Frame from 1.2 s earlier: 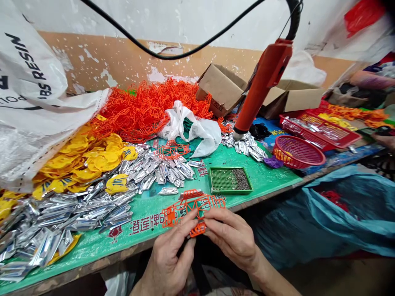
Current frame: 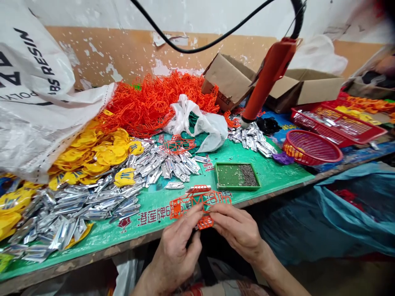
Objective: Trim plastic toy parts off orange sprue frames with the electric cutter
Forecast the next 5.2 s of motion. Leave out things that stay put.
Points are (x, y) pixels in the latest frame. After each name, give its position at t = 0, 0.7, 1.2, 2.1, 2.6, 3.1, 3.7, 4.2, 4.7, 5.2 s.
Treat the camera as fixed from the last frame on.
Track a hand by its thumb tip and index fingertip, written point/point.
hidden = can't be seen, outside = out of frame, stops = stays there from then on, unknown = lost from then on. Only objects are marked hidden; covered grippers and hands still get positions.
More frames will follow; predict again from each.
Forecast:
orange toy car frame with green and silver parts: (199, 206) (203, 208) (204, 212) (208, 212) (202, 213) (202, 212) (199, 203) stops
red-orange electric screwdriver: (268, 81) (268, 81) (268, 81) (268, 81) (268, 81) (268, 81) (271, 70) (259, 110) (254, 117) (253, 117)
left hand: (193, 231)/(206, 215) (194, 229)/(202, 222) (198, 235)/(206, 216) (204, 232)/(216, 235) (210, 224)/(215, 231) (211, 213)/(209, 223) (206, 192)/(201, 204) (206, 191)/(204, 204) (208, 189)/(207, 199) (210, 189)/(208, 195)
right hand: (214, 224)/(208, 221) (218, 227)/(212, 221) (212, 228)/(212, 220) (208, 232)/(209, 235) (212, 222)/(203, 219) (221, 196)/(222, 187) (246, 94)/(252, 78) (230, 129)/(237, 125) (228, 133)/(234, 133) (227, 135)/(232, 134)

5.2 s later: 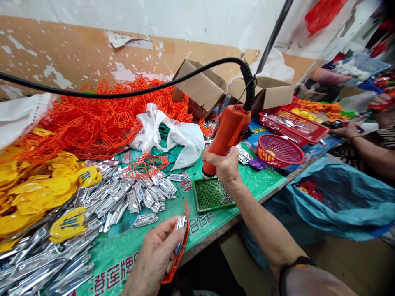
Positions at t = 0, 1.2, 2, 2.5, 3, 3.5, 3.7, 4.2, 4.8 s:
orange toy car frame with green and silver parts: (179, 241) (179, 246) (182, 249) (180, 249) (180, 241) (184, 242) stops
red-orange electric screwdriver: (226, 137) (248, 155) (248, 166) (254, 165) (239, 136) (228, 140) (227, 140) stops
left hand: (188, 224)/(189, 226) (191, 228)/(193, 231) (193, 229)/(196, 225) (191, 229)/(193, 225) (181, 226)/(183, 228) (184, 229)/(183, 237) (184, 228)/(181, 238) (184, 229)/(182, 237) (184, 227)/(183, 235)
right hand: (202, 154)/(208, 152) (196, 195)/(200, 174) (188, 206)/(195, 193) (192, 203)/(201, 206) (210, 153)/(215, 153) (200, 158)/(205, 159) stops

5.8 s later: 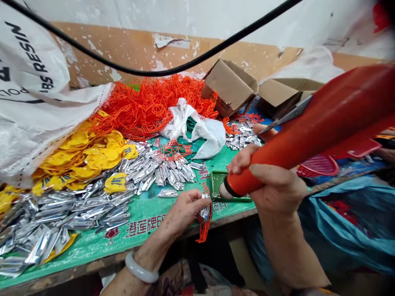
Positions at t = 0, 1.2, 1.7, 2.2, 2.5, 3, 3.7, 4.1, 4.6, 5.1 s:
orange toy car frame with green and silver parts: (205, 213) (206, 216) (205, 216) (204, 216) (196, 213) (187, 219) (165, 222) (151, 230) (136, 237) (133, 204)
red-orange electric screwdriver: hidden hidden hidden hidden hidden (277, 132) (251, 71) stops
yellow toy hood with blue stripes: (116, 183) (116, 183) (116, 183) (116, 183) (116, 183) (116, 183) (116, 183) (116, 183) (113, 187) (156, 181)
right hand: (248, 165)/(253, 163) (221, 191)/(225, 189) (212, 198)/(217, 197) (223, 196)/(231, 185) (247, 161)/(253, 161) (237, 146)/(248, 142) (194, 155)/(192, 150) (143, 175)/(142, 174) (116, 195)/(109, 184) (153, 197)/(152, 162)

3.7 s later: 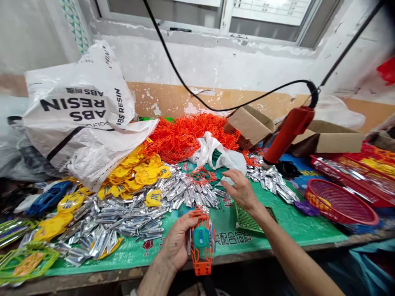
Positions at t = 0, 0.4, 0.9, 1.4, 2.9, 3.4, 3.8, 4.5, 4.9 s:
orange toy car frame with green and silver parts: (201, 239) (188, 244) (177, 248) (180, 216) (201, 213) (204, 211) (207, 209) (214, 249) (212, 256)
yellow toy hood with blue stripes: (153, 198) (153, 198) (153, 200) (197, 200) (226, 218) (228, 220) (227, 221) (215, 219) (216, 225)
left hand: (202, 220)/(203, 215) (189, 224)/(190, 220) (174, 231)/(177, 220) (182, 224)/(185, 202) (215, 231)/(227, 215) (215, 235)/(228, 216) (214, 236)/(229, 219) (209, 213)/(216, 220) (212, 217)/(215, 224)
right hand: (224, 182)/(222, 177) (178, 192)/(177, 192) (155, 207)/(150, 197) (198, 213)/(195, 184) (227, 243)/(225, 205) (224, 244)/(227, 206) (222, 243)/(227, 209) (216, 218)/(217, 213) (215, 221)/(219, 221)

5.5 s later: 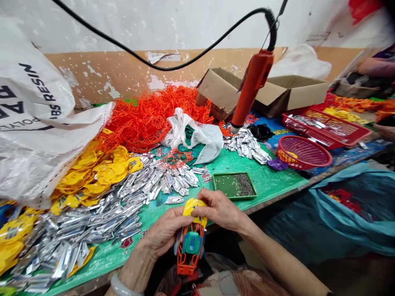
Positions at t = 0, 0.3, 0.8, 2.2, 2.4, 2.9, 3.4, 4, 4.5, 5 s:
orange toy car frame with green and silver parts: (190, 243) (198, 238) (202, 242) (205, 239) (206, 238) (205, 238) (211, 236) (213, 238) stops
red-orange electric screwdriver: (252, 87) (252, 87) (252, 87) (252, 87) (238, 89) (254, 95) (273, 129) (268, 138) (267, 138) (271, 137)
yellow toy hood with blue stripes: (194, 210) (197, 207) (202, 209) (203, 206) (204, 206) (202, 205) (207, 205) (210, 207) stops
left hand: (196, 220)/(202, 217) (202, 215)/(205, 212) (203, 216)/(205, 214) (208, 214)/(208, 213) (210, 215)/(209, 214) (207, 211)/(207, 212) (213, 210)/(213, 212) stops

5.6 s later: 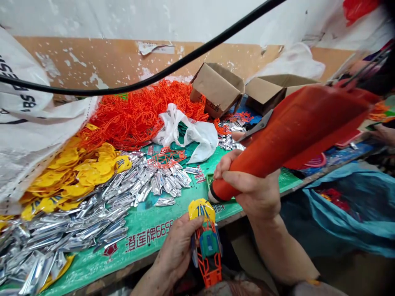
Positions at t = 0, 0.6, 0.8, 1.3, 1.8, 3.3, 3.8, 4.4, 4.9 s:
orange toy car frame with green and silver parts: (207, 246) (208, 244) (208, 244) (206, 247) hidden (205, 240) (206, 237) stops
red-orange electric screwdriver: (293, 138) (258, 150) (259, 152) (258, 160) (268, 169) (265, 143) (295, 131) (288, 157) (264, 157)
right hand: (223, 173)/(230, 172) (206, 178)/(215, 178) (206, 179)/(215, 178) (207, 182)/(216, 184) (210, 190)/(219, 186) (235, 155)/(242, 154) (245, 152)/(250, 152) (224, 183)/(229, 181) (215, 183)/(223, 185)

